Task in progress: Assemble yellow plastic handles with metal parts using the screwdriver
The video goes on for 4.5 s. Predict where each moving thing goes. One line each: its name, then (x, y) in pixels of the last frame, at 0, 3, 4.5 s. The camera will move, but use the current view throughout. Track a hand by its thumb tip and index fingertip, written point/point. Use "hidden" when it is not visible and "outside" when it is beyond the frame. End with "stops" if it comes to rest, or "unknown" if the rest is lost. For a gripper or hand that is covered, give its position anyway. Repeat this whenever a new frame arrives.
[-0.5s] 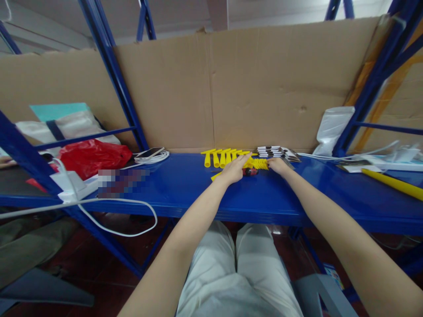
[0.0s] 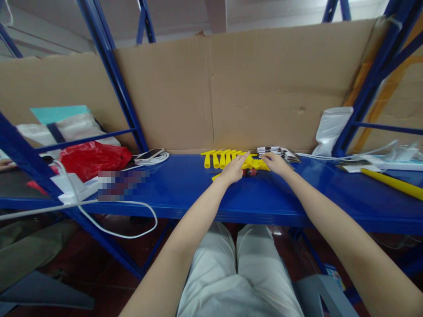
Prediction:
yellow plastic scraper handle: (226, 172) hidden (202, 157)
right hand: (262, 158)/(257, 159) (267, 154)/(267, 155) (268, 155)/(266, 156)

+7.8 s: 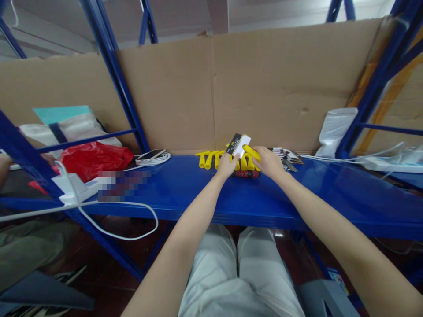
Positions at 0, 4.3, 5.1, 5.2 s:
yellow plastic scraper handle: (251, 151) (224, 164) (227, 169) (227, 169)
black and white cardboard blade sleeve: (237, 144) hidden (301, 158) (301, 158)
left hand: (237, 154)/(235, 148) (225, 157)/(219, 149) (235, 159)/(235, 160) (234, 159)/(234, 160)

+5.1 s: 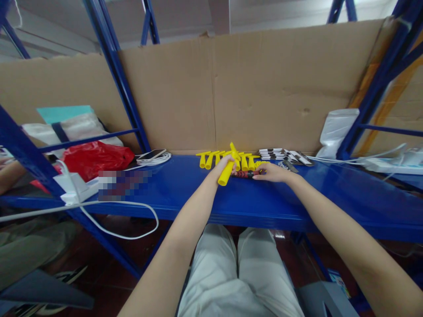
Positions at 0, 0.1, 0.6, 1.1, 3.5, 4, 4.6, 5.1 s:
red and black screwdriver: (247, 173) (248, 174) (261, 158) (274, 148) (274, 150) stops
right hand: (251, 176)/(253, 176) (252, 176)/(254, 176) (267, 144)/(273, 151) (287, 135)/(288, 143) (286, 137)/(287, 145) (284, 137)/(287, 145) (282, 140)/(286, 146) (282, 142)/(284, 146)

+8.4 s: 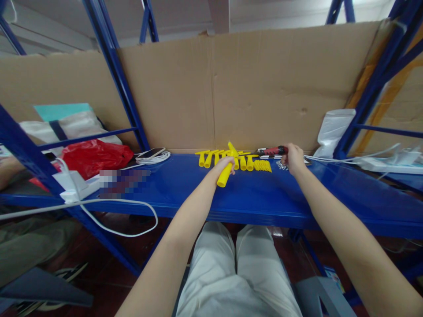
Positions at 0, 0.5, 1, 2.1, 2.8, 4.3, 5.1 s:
yellow plastic scraper handle: (226, 170) (226, 170) (226, 170) (225, 170) (227, 170) (236, 177) (235, 175)
red and black screwdriver: (272, 151) (271, 150) (271, 150) (271, 150) (266, 159) (249, 174) (249, 174)
left hand: (236, 162)/(231, 163) (235, 162)/(231, 164) (236, 161)/(230, 164) (235, 161)/(231, 163) (236, 161)/(232, 163) (247, 170)/(248, 165) (245, 166)/(244, 163)
right hand: (283, 142)/(285, 146) (283, 143)/(284, 146) (282, 140)/(284, 145) (281, 140)/(284, 147) (276, 147)/(277, 150) (252, 160)/(257, 162) (282, 159)/(280, 161)

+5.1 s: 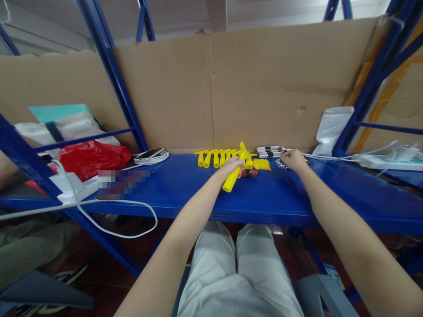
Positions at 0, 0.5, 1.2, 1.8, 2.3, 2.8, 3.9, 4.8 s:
red and black screwdriver: (249, 173) (249, 173) (249, 173) (249, 173) (249, 173) (249, 173) (245, 172) (277, 144)
left hand: (244, 165)/(243, 162) (244, 166)/(243, 165) (247, 163)/(243, 167) (243, 160)/(241, 161) (241, 160)/(240, 159) (243, 160)/(241, 159) (239, 162)/(231, 149) (241, 165)/(234, 154)
right hand: (281, 158)/(280, 160) (282, 164)/(281, 166) (263, 150)/(254, 153) (277, 152)/(267, 149) (289, 155)/(278, 155) unknown

